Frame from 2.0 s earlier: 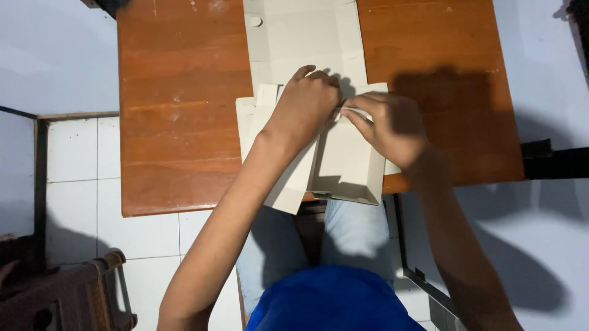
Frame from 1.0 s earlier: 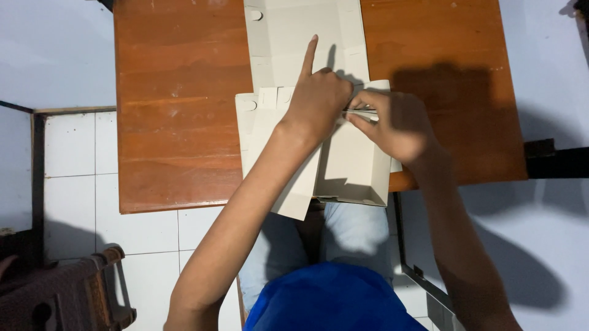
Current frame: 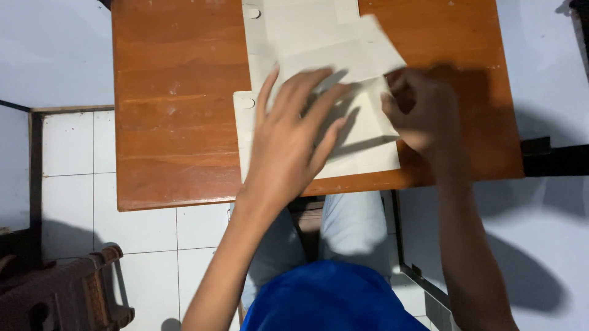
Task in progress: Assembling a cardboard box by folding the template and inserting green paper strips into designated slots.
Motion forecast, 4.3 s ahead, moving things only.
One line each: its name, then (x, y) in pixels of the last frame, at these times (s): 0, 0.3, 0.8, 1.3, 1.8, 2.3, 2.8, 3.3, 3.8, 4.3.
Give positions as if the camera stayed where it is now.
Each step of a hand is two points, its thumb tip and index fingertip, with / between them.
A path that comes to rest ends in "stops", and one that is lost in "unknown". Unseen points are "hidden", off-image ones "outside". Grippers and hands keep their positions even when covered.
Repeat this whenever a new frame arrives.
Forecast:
green and cream cardboard box with landscape print: (348, 92) (337, 110) (331, 108) (328, 112) (327, 112) (323, 114) (321, 114) (318, 117) (319, 138) (340, 135)
left hand: (342, 116)/(347, 88) (281, 144)/(283, 139) (293, 141)/(294, 140) (288, 136)/(290, 136) (286, 138)/(293, 132) (286, 138)/(293, 132) (288, 137)/(293, 133) (288, 143)/(296, 150) (312, 186)/(300, 182) (331, 166)/(332, 163)
right hand: (384, 97)/(393, 99) (380, 119)/(393, 118) (299, 119)/(311, 132) (305, 127)/(305, 130) (301, 125)/(303, 127) (299, 126)/(302, 128) (292, 136)/(298, 126) (293, 164)/(299, 135) (333, 177)/(327, 164) (353, 178)/(355, 164)

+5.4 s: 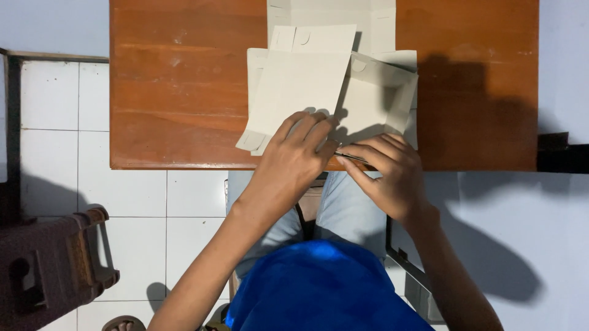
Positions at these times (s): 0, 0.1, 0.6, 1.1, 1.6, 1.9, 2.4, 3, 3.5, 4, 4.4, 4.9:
green and cream cardboard box with landscape print: (339, 99) (339, 99) (338, 97) (335, 101) (342, 115) (327, 130) (343, 102) (331, 121) (336, 141) (343, 131) (351, 123) (351, 114)
left hand: (329, 150)/(333, 146) (327, 149)/(332, 145) (322, 157)/(332, 145) (323, 164)/(337, 147) (295, 186)/(285, 160) (297, 158)/(272, 133) (300, 109)/(268, 59) (280, 103)/(278, 85) (263, 53)/(287, 43) (308, 44)/(317, 27) (293, 49)/(294, 52) (316, 24)/(322, 3)
right hand: (342, 158)/(342, 149) (341, 153)/(342, 145) (343, 157)/(344, 152) (332, 159)/(340, 161) (317, 165)/(328, 177) (295, 192)/(303, 180) (455, 82)/(426, 64) (372, 102)/(376, 90) (457, 50)/(418, 64) (408, 53)/(406, 46) (412, 54)/(426, 58) (419, 39)/(428, 28)

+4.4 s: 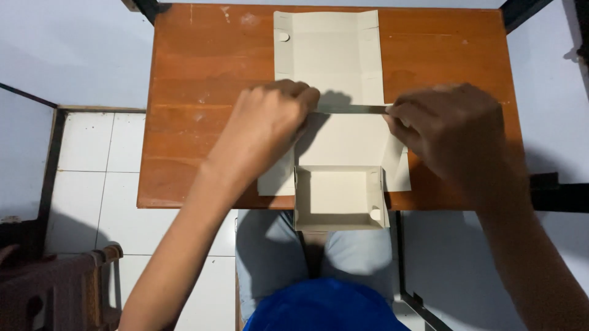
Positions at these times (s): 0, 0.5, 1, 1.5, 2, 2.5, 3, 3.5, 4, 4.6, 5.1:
green and cream cardboard box with landscape print: (342, 167) (342, 160) (343, 158) (352, 159) (351, 162) (346, 164) (329, 159) (323, 152) (325, 153) (333, 153) (337, 152)
left hand: (294, 110)/(294, 113) (309, 95)/(313, 80) (322, 107)/(327, 86) (303, 132)/(292, 80) (298, 143)/(299, 99) (382, 208)/(372, 176) (367, 168)/(368, 154) (360, 152)/(362, 142) (374, 158)/(371, 145) (379, 164)/(378, 149) (386, 170)/(383, 150)
right hand: (389, 113)/(400, 115) (393, 102)/(400, 94) (397, 99)/(386, 100) (406, 131)/(409, 112) (409, 145)/(419, 117) (390, 175)/(408, 142) (389, 173)/(404, 148) (403, 158)/(393, 147) (400, 160)/(392, 147) (387, 178)/(399, 154) (386, 185)/(405, 157)

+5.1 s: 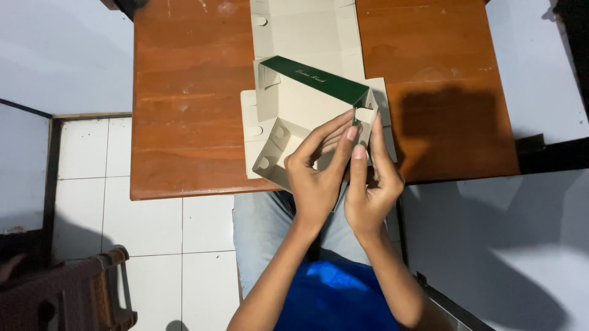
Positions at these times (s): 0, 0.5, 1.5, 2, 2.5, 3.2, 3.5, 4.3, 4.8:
green and cream cardboard box with landscape print: (309, 120) (311, 120) (340, 117) (315, 115) (315, 113) (311, 111) (315, 114) (335, 117) (338, 126)
left hand: (357, 131)/(352, 111) (356, 132)/(354, 119) (288, 145)/(270, 131) (260, 117)/(266, 101) (263, 111)/(261, 103) (273, 118)/(266, 111) (279, 121)/(258, 108) (293, 115)/(283, 84) (279, 125)/(294, 89)
right hand: (360, 148)/(376, 119) (361, 147)/(369, 118) (396, 91)/(409, 78) (382, 94)/(397, 74) (287, 102)/(292, 93) (297, 103)/(298, 99) (301, 108)/(301, 117) (380, 113)/(405, 109) (380, 122)/(374, 111)

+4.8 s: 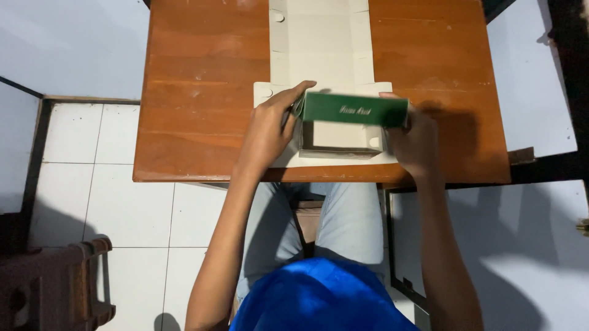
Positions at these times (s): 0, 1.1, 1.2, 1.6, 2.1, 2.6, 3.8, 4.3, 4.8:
green and cream cardboard box with landscape print: (350, 121) (339, 125) (338, 127) (335, 128) (337, 124) (335, 121) (336, 122) (335, 126) (339, 129)
left hand: (295, 114)/(314, 81) (318, 120)/(299, 86) (321, 119)/(299, 86) (319, 124)/(297, 88) (338, 136)/(299, 84) (332, 150)/(290, 82) (310, 128)/(294, 95) (307, 120)/(287, 90) (314, 135)/(271, 95)
right hand: (389, 121)/(384, 111) (378, 133)/(389, 107) (383, 135)/(392, 110) (380, 137)/(391, 116) (380, 131)/(385, 110) (366, 146)/(368, 149) (367, 121)/(378, 97) (367, 123)/(365, 116) (371, 122)/(379, 99)

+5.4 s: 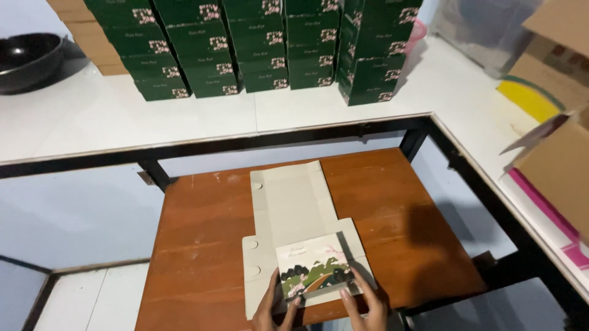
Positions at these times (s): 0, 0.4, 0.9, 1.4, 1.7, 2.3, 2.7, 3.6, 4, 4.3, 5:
green and cream cardboard box with landscape print: (314, 265) (318, 170) (322, 92) (323, 87) (321, 88) hidden hidden hidden hidden hidden hidden
left hand: (299, 297)/(276, 267) (300, 192)/(285, 170) (309, 105)/(295, 94) (310, 99)/(297, 87) (302, 128)/(288, 106) (298, 318)/(293, 288) (291, 320)/(291, 297) (281, 259)/(280, 239) (284, 259)/(279, 235) (295, 266)/(281, 236) (295, 265)/(281, 236)
right hand: (344, 291)/(351, 267) (345, 195)/(351, 172) (338, 115)/(353, 101) (347, 192)/(351, 167) (380, 285)/(379, 273) (341, 307)/(337, 276) (341, 309)/(333, 285) (328, 250)/(321, 236) (285, 305)/(283, 275) (305, 301)/(301, 270) (334, 292)/(327, 266)

